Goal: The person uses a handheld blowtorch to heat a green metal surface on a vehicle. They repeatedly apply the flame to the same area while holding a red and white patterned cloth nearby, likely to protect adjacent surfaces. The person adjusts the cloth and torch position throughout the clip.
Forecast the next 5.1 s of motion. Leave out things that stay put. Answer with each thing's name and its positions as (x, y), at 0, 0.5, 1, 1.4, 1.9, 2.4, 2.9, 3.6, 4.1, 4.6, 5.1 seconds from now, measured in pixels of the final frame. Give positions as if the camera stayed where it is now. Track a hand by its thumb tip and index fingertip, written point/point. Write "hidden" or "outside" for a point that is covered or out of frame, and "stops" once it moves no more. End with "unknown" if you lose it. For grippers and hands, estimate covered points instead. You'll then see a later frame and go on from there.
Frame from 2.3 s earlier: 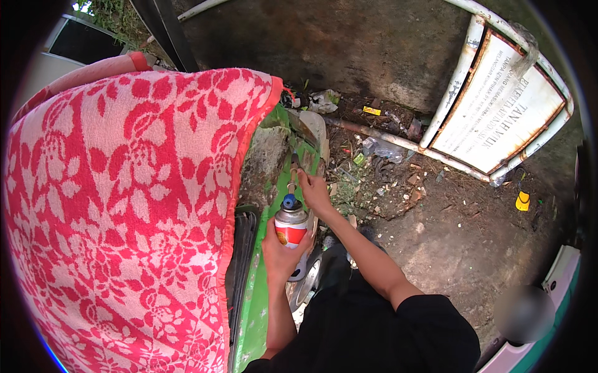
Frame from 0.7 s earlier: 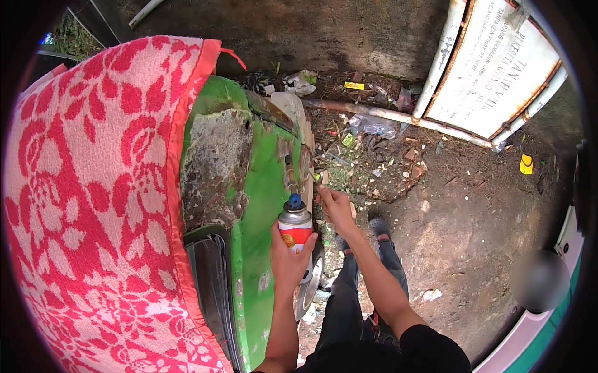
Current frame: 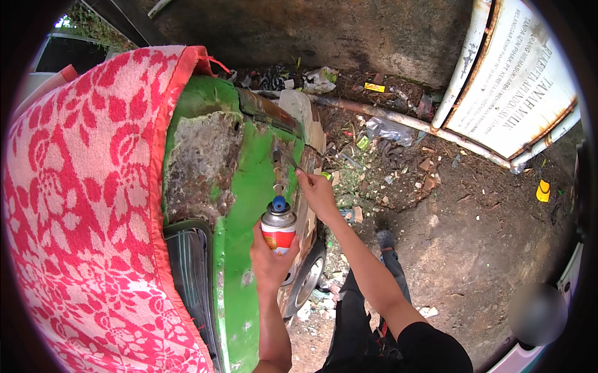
blowtorch with red and white gas canister: (278, 225) (271, 225) (269, 224) (269, 225) (271, 229) stops
left hand: (297, 237)/(268, 216) (288, 240)/(261, 219) (286, 240)/(259, 218) (286, 240)/(261, 219) (289, 244)/(263, 223) stops

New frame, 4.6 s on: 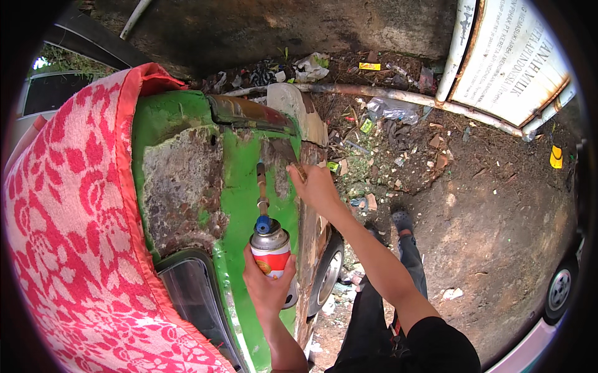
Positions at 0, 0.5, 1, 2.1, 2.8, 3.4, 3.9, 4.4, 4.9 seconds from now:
blowtorch with red and white gas canister: (269, 245) (274, 244) (274, 245) (282, 240) (282, 243) (281, 240) (281, 242) (282, 243) (287, 237)
metal paint scraper with wooden handle: (292, 159) (296, 163) (290, 154) (298, 170) (295, 157) (300, 170) (299, 167) (298, 164) (301, 170)
left hand: (293, 257)/(262, 241) (298, 256)/(266, 239) (297, 255)/(264, 240) (305, 251)/(273, 234) (305, 254)/(273, 238) (305, 251)/(273, 236) (304, 253)/(273, 238) (304, 254)/(274, 237) (309, 248)/(279, 232)
right hand: (288, 171)/(300, 182) (292, 173)/(306, 185) (287, 168)/(299, 179) (296, 179)/(307, 193) (293, 172)/(307, 188) (297, 178)/(314, 196) (297, 177)/(310, 194) stops

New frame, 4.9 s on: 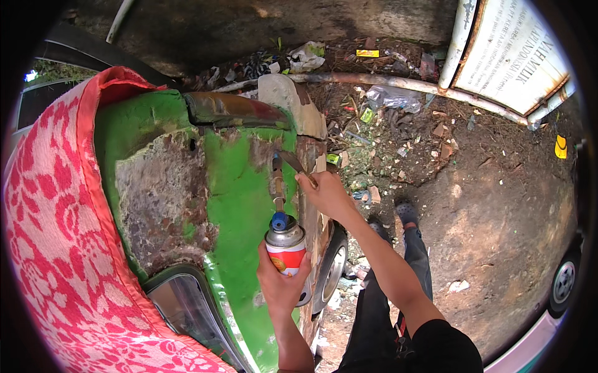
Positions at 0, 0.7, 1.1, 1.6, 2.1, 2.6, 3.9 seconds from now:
blowtorch with red and white gas canister: (285, 242) (283, 245) (285, 244) (282, 248) (281, 248) (275, 253) (275, 249)
left hand: (309, 254)/(276, 237) (308, 255)/(274, 240) (310, 255)/(276, 240) (308, 258)/(274, 244) (307, 256)/(275, 243) (302, 260)/(268, 247) (301, 256)/(270, 246)
right hand: (296, 174)/(309, 188) (293, 175)/(309, 191) (293, 174)/(308, 189) (289, 171)/(303, 185) (288, 174)/(305, 190) (286, 173)/(303, 189) (306, 183)/(322, 202)

